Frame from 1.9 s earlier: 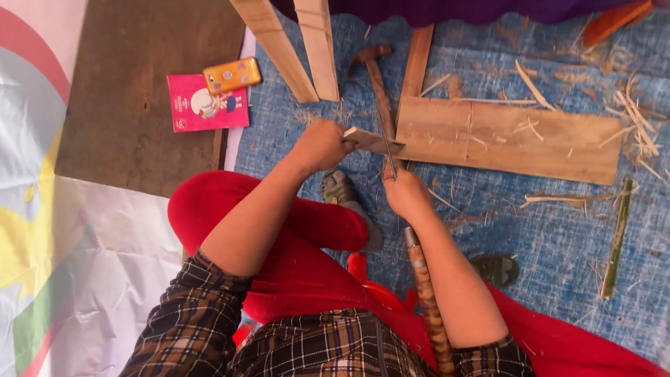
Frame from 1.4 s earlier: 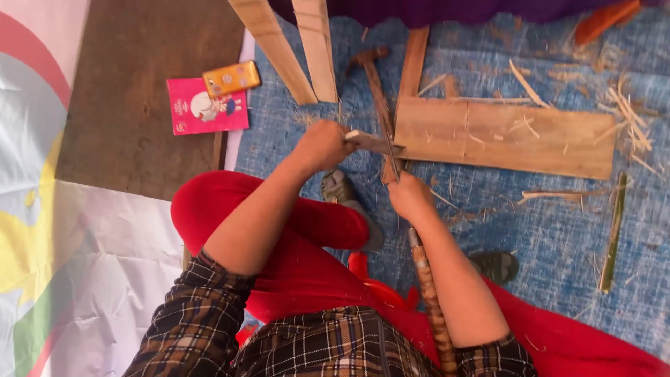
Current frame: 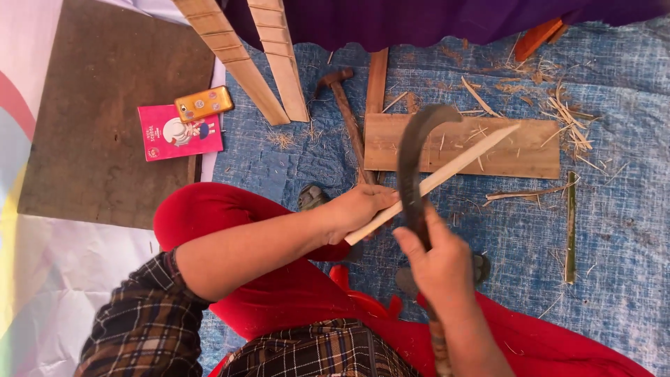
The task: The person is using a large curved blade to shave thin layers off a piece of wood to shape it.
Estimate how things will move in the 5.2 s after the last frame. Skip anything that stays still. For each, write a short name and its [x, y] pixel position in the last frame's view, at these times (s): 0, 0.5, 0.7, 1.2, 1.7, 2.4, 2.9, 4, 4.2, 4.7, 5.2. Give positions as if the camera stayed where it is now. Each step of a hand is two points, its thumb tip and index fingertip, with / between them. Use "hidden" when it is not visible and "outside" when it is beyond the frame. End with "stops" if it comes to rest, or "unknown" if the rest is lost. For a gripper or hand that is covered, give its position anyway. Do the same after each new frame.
curved sickle blade with wooden handle: [421, 241] [395, 259] [451, 249] [380, 263] [379, 264] [367, 267] [377, 262] [382, 263] stops
pale wooden slat with angled tip: [432, 182] [396, 207] [380, 215] [388, 202] [382, 198] [370, 198] [374, 209] [369, 215] [365, 219] [358, 224] [343, 228]
left hand: [396, 194]/[403, 199] [360, 209]/[365, 218] [344, 208]/[347, 217] [347, 202]/[348, 218] [343, 197]/[348, 202] [334, 199]/[335, 203] [343, 216]/[349, 233] [306, 243]/[350, 241] [304, 246]/[348, 246] [307, 253]/[322, 255] [285, 259]/[320, 250]
right hand: [387, 228]/[418, 199] [375, 260]/[381, 253] [441, 234]/[432, 238] [358, 261]/[362, 257] [364, 264]/[363, 262] [341, 265]/[349, 266] [365, 264]/[361, 262] [369, 270]/[370, 266] [371, 269]/[374, 267] [371, 268]/[376, 270] [370, 258]/[374, 268]

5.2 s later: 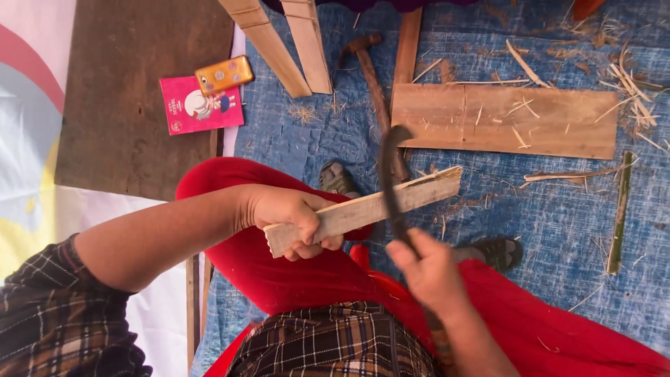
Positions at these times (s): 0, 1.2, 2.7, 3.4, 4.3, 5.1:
curved sickle blade with wooden handle: [408, 249] [448, 219] [418, 247] [419, 229] [416, 262] [416, 253]
pale wooden slat with angled tip: [364, 210] [400, 197] [365, 216] [345, 211] [354, 229] [344, 223]
left hand: [303, 242]/[339, 233] [380, 242]/[389, 179] [374, 221]/[406, 204] [357, 214]/[394, 206] [352, 234]/[390, 214] [342, 229]/[379, 222]
right hand: [392, 243]/[396, 253] [437, 218]/[447, 184] [411, 243]/[466, 210] [417, 227]/[452, 197] [407, 261]/[455, 213] [405, 252]/[439, 207]

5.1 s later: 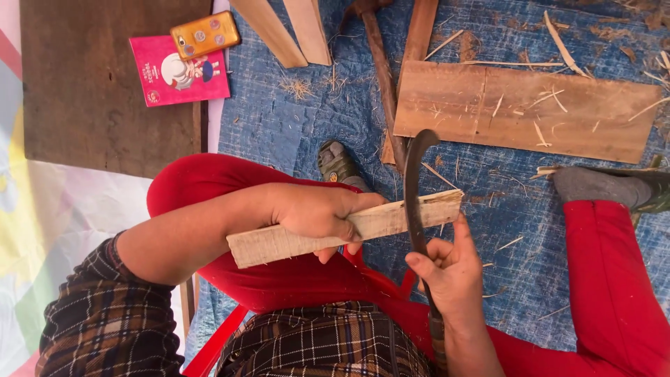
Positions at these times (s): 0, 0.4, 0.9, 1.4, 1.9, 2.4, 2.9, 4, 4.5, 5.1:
curved sickle blade with wooden handle: [422, 257] [470, 257] [425, 254] [434, 257] [427, 257] [433, 259] [495, 269] [452, 251] [464, 252] [449, 242]
pale wooden slat with angled tip: [347, 227] [342, 225] [342, 225] [346, 213] [342, 226] [363, 223] [357, 224] [334, 218] [334, 223] [357, 170]
left hand: [345, 236]/[384, 226] [350, 230]/[384, 213] [347, 229]/[379, 213] [354, 232]/[388, 199] [345, 236]/[382, 207] [358, 237]/[400, 199] [350, 238]/[397, 200] [339, 234]/[369, 197] [332, 241]/[371, 206] [347, 188]/[363, 170]
right hand: [410, 257]/[450, 205] [470, 226]/[483, 200] [403, 238]/[421, 200] [424, 247]/[475, 202] [413, 235]/[441, 193] [421, 248]/[467, 192] [503, 229]/[519, 196] [438, 212]/[482, 186] [455, 210]/[499, 186] [435, 205]/[455, 189]

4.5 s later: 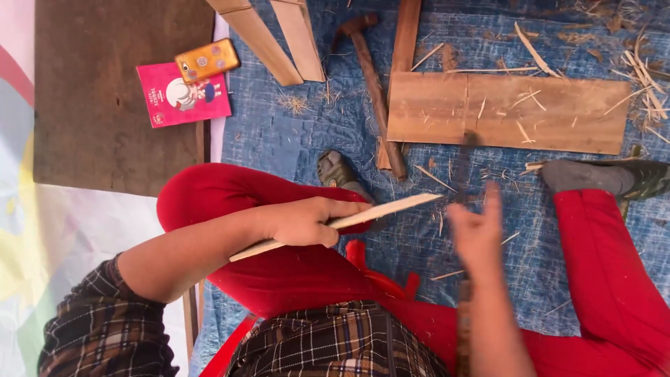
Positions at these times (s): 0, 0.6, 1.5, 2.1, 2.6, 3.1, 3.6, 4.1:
curved sickle blade with wooden handle: [464, 251] [450, 245] [438, 247] [439, 249] [437, 251] [435, 238] [415, 216] [400, 214]
pale wooden slat with angled tip: [336, 225] [356, 178] [367, 133] [378, 150] [364, 139] [366, 136] [376, 144] [374, 133]
left hand: [335, 241]/[370, 209] [347, 194]/[362, 178] [363, 123]/[357, 134] [358, 144]/[361, 136] [349, 141]/[353, 122] [344, 109]/[347, 126] [369, 132]/[362, 140] [357, 122]/[353, 139]
right hand: [452, 211]/[491, 185] [434, 209]/[452, 194] [428, 229]/[437, 208] [427, 234]/[438, 213] [424, 236]/[436, 214] [420, 204]/[409, 216] [402, 183]/[403, 178] [386, 184]/[384, 182]

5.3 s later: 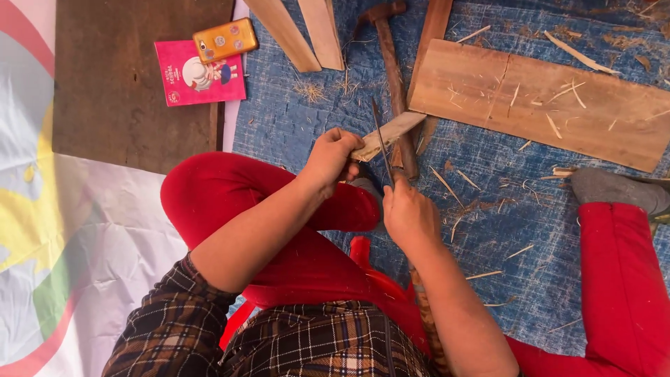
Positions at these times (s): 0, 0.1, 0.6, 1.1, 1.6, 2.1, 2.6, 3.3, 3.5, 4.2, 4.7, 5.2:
curved sickle blade with wooden handle: [401, 215] [403, 218] [403, 214] [408, 217] [417, 213] [406, 215] [407, 217] [420, 217] [407, 217] [412, 215] stops
pale wooden slat with angled tip: [386, 136] [385, 142] [388, 138] [395, 146] [399, 139] [398, 151] [398, 147] [400, 151] [399, 152] [400, 161] [399, 164] [400, 159]
left hand: [358, 142]/[357, 144] [359, 142]/[358, 144] [359, 148]/[367, 147] [369, 148]/[374, 144] [380, 163]/[384, 143] [380, 156]/[375, 155] [373, 158]/[372, 149] [375, 161]/[374, 152] [375, 161]/[375, 153] [370, 169]/[376, 158] [368, 174]/[378, 161] [371, 171]/[380, 154]
right hand: [389, 188]/[395, 177] [391, 189]/[395, 177] [392, 188]/[398, 178] [399, 189]/[406, 186] [408, 185]/[413, 174] [396, 193]/[405, 177] [396, 193]/[402, 184] [414, 188]/[417, 187] [397, 197]/[403, 189] [404, 191]/[409, 179] [411, 197]/[415, 188] [398, 192]/[416, 170]

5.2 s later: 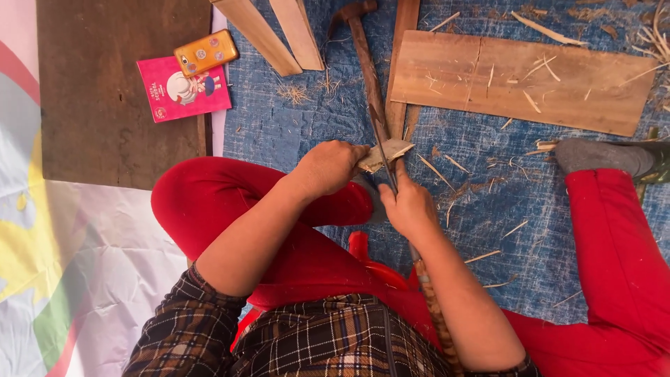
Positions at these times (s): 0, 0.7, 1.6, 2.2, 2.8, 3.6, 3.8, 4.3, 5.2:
curved sickle blade with wooden handle: [403, 212] [421, 224] [486, 241] [421, 239] [428, 241] [429, 238] [424, 234] [394, 248] [478, 223]
pale wooden slat with angled tip: [384, 155] [414, 176] [383, 156] [396, 177] [377, 186] [357, 194] [350, 190] [371, 190] [351, 199]
left hand: [357, 169]/[365, 151] [361, 183]/[373, 169] [355, 167]/[360, 161] [369, 180]/[375, 177] [356, 185]/[361, 185] [338, 188]/[341, 187] [332, 188]/[339, 187] [345, 178]/[356, 210] [318, 210]/[344, 223]
right hand: [385, 188]/[401, 165] [395, 210]/[413, 172] [476, 211]/[492, 184] [399, 232]/[405, 204] [404, 230]/[411, 201] [399, 225]/[410, 198] [401, 221]/[413, 207] [374, 245]/[375, 216] [466, 202]/[459, 195]

